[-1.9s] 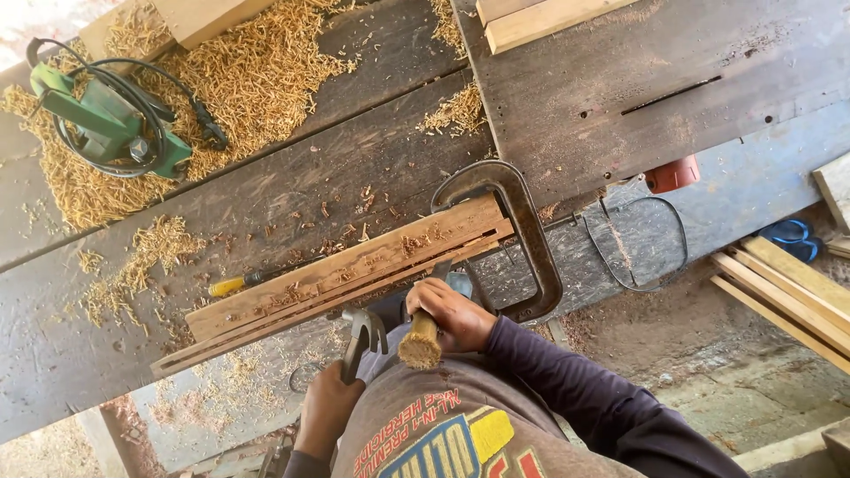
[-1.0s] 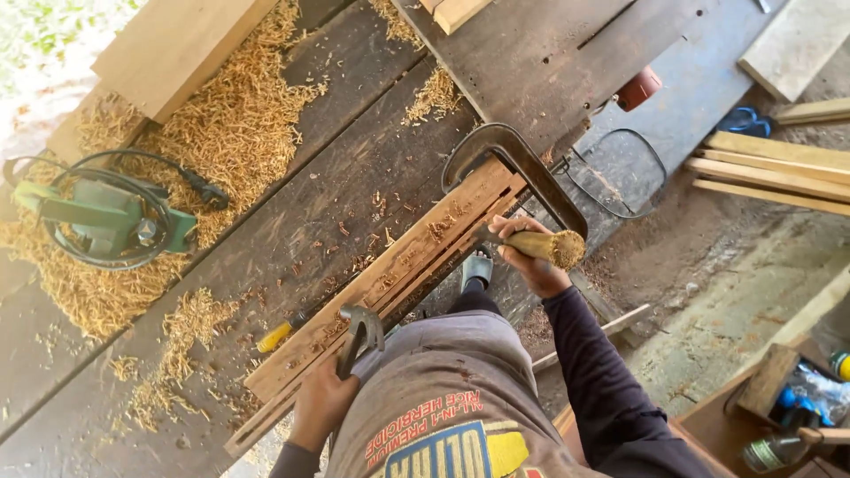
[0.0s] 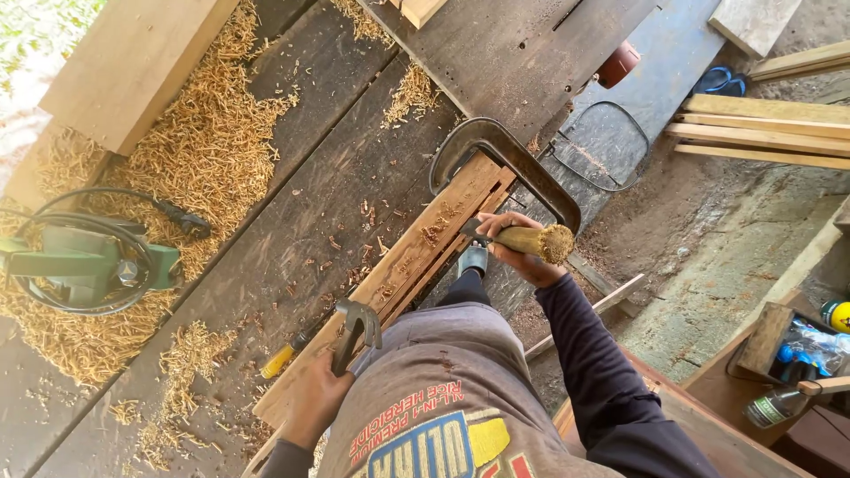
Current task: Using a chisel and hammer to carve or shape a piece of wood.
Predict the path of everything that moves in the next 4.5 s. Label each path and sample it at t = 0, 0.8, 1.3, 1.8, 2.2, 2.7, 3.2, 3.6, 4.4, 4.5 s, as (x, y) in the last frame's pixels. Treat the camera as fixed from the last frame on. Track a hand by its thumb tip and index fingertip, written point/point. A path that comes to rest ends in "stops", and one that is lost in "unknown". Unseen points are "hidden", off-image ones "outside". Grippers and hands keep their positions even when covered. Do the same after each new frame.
claw hammer: (345, 347) (349, 345) (347, 344) (347, 343) (347, 343) (349, 344) (376, 304) (488, 224) (499, 219) (497, 214)
wooden-handled chisel: (521, 239) (518, 240) (519, 238) (518, 238) (517, 237) (516, 237) (515, 226) (502, 218) (500, 215) (498, 212)
left hand: (348, 373)/(336, 369) (351, 373)/(341, 365) (349, 371)/(341, 354) (349, 371)/(343, 353) (350, 370)/(343, 349) (350, 372)/(342, 360) (373, 334)/(365, 317) (469, 249)/(457, 236) (477, 237)/(469, 224) (477, 231)/(468, 219)
right hand: (494, 248)/(492, 238) (491, 247)/(491, 237) (492, 247)/(492, 237) (490, 247)/(491, 236) (488, 248)/(490, 237) (489, 247)/(489, 237) (483, 238)/(487, 227) (476, 226)/(473, 223) stops

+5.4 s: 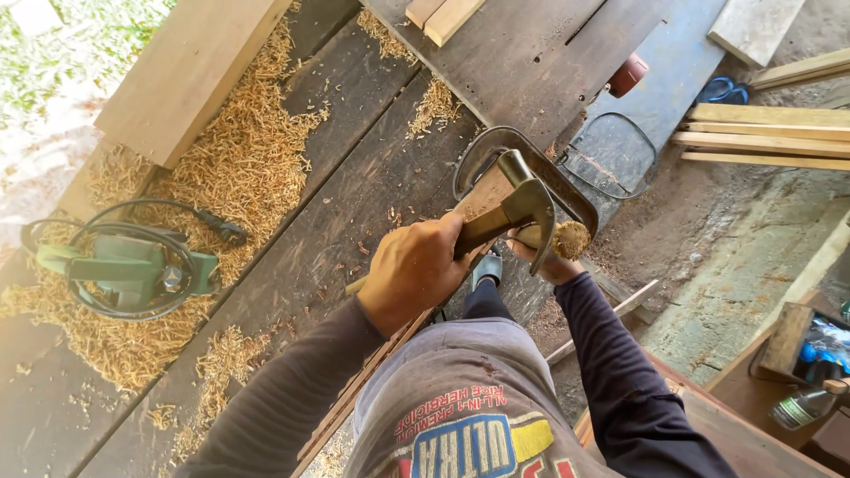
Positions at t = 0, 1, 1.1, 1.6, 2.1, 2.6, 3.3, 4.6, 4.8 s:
claw hammer: (483, 228) (477, 236) (478, 236) (518, 239) (512, 228) (507, 219) (498, 212) (500, 236) (502, 236)
wooden-handled chisel: (547, 238) (551, 239) (553, 238) (538, 249) (531, 236) (522, 223) (515, 215) (530, 238) (529, 239)
left hand: (470, 252)/(455, 239) (470, 260)/(454, 242) (470, 261)/(456, 238) (493, 259)/(493, 230) (487, 247)/(484, 222) (482, 235)/(477, 219) (472, 223)/(470, 216) (479, 255)/(473, 242) (484, 256)/(472, 245)
right hand: (511, 247)/(512, 237) (510, 244)/(511, 227) (511, 244)/(512, 228) (496, 249)/(496, 222) (495, 238)/(493, 219) (487, 228)/(489, 223) (483, 225)/(485, 228) (498, 242)/(493, 231) (495, 242)/(491, 221)

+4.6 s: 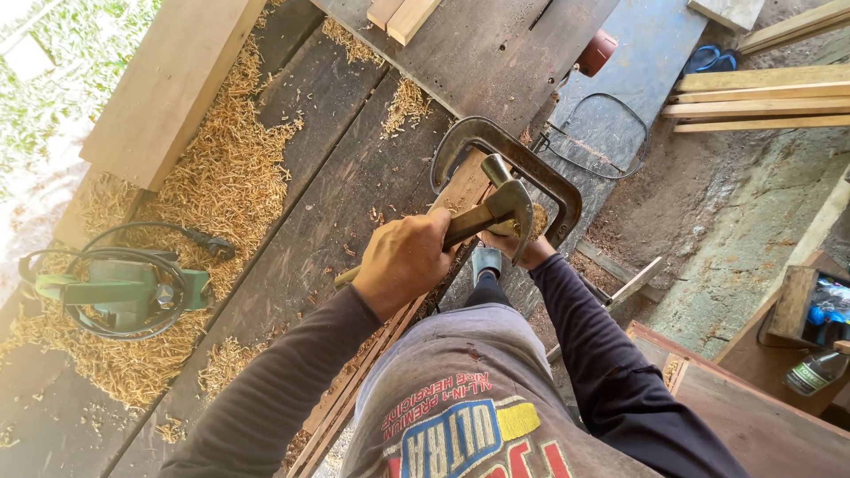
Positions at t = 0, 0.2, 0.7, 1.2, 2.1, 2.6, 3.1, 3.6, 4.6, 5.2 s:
claw hammer: (469, 224) (472, 224) (469, 230) (468, 230) (472, 230) (473, 232) (475, 227) (451, 223) (464, 233) (483, 236)
right hand: (482, 234)/(477, 223) (479, 233)/(474, 213) (483, 234)/(477, 208) (485, 238)/(478, 208) (474, 241)/(470, 214) (467, 236)/(471, 224) (470, 233)/(471, 220) (485, 239)/(485, 230) (481, 243)/(476, 216) (482, 252)/(474, 225)

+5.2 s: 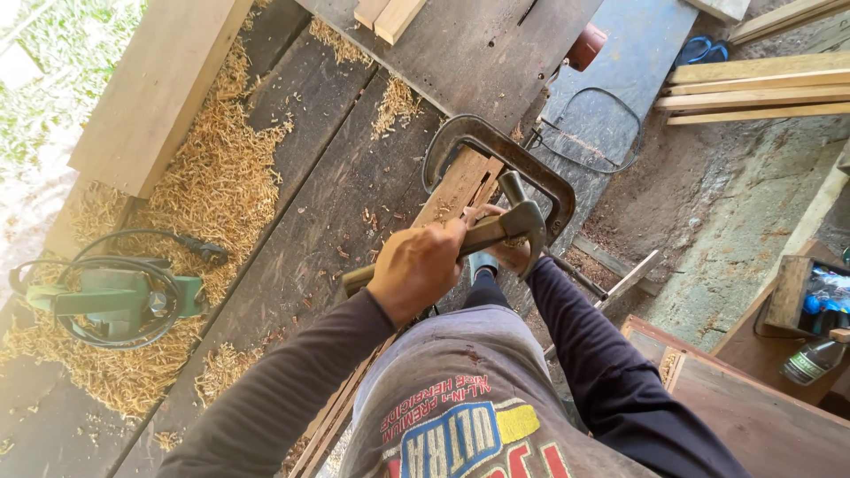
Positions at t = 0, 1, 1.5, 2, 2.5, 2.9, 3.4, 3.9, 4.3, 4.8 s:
claw hammer: (479, 236) (484, 201) (399, 263) (347, 307) (336, 309) (335, 311) (332, 314) stops
wooden-handled chisel: (514, 239) (505, 200) (505, 212) (544, 238) (515, 232) (508, 242) (507, 261) (519, 260) (514, 259) (512, 257)
left hand: (457, 252)/(450, 238) (458, 219)/(455, 212) (399, 291)/(387, 285) (352, 328)/(344, 324) (350, 323)/(341, 326) (348, 325)/(338, 329) (344, 327)/(336, 332) stops
right hand: (480, 253)/(471, 225) (470, 208)/(466, 202) (477, 227)/(482, 220) (518, 243)/(528, 232) (485, 242)/(491, 232) (481, 251)/(487, 241) (480, 262)/(482, 254) (490, 259)/(490, 251) stops

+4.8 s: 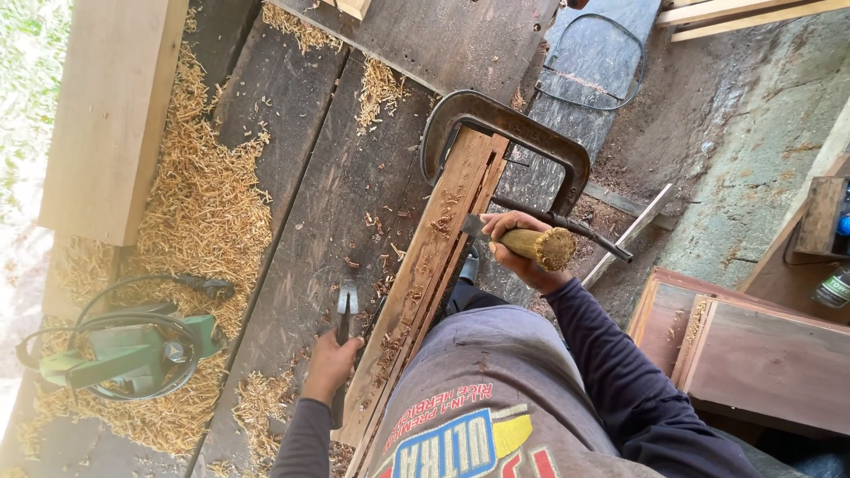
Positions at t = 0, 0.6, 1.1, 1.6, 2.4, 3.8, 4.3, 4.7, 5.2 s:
claw hammer: (343, 327) (341, 327) (341, 327) (342, 328) (345, 322) (475, 202) stops
wooden-handled chisel: (525, 243) (529, 237) (526, 238) (524, 236) (519, 228) hidden (493, 189) stops
left hand: (359, 339)/(353, 343) (357, 339)/(350, 343) (356, 339)/(350, 343) (357, 340)/(350, 343) (359, 335)/(352, 337) (451, 223)/(444, 208) stops
right hand: (495, 246)/(494, 239) (498, 240)/(497, 234) (496, 240)/(495, 235) (495, 241)/(495, 236) (489, 237)/(491, 229) (461, 195)/(458, 188) (461, 195)/(468, 195) (462, 196)/(465, 196) (457, 196)/(462, 199)

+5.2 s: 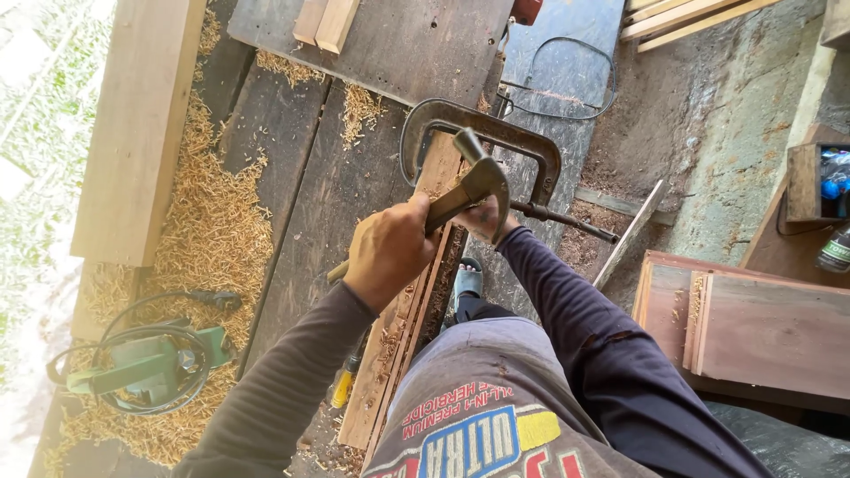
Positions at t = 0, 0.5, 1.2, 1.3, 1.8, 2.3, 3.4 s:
wooden-handled chisel: (480, 206) (483, 207) (518, 195) (518, 191) (511, 195) (509, 195) hidden
right hand: (444, 214)/(449, 217) (449, 215)/(456, 212) (481, 211)/(479, 205) (477, 213)/(475, 213) (476, 218)/(473, 212) (471, 216)/(470, 205) (452, 208)/(453, 204)

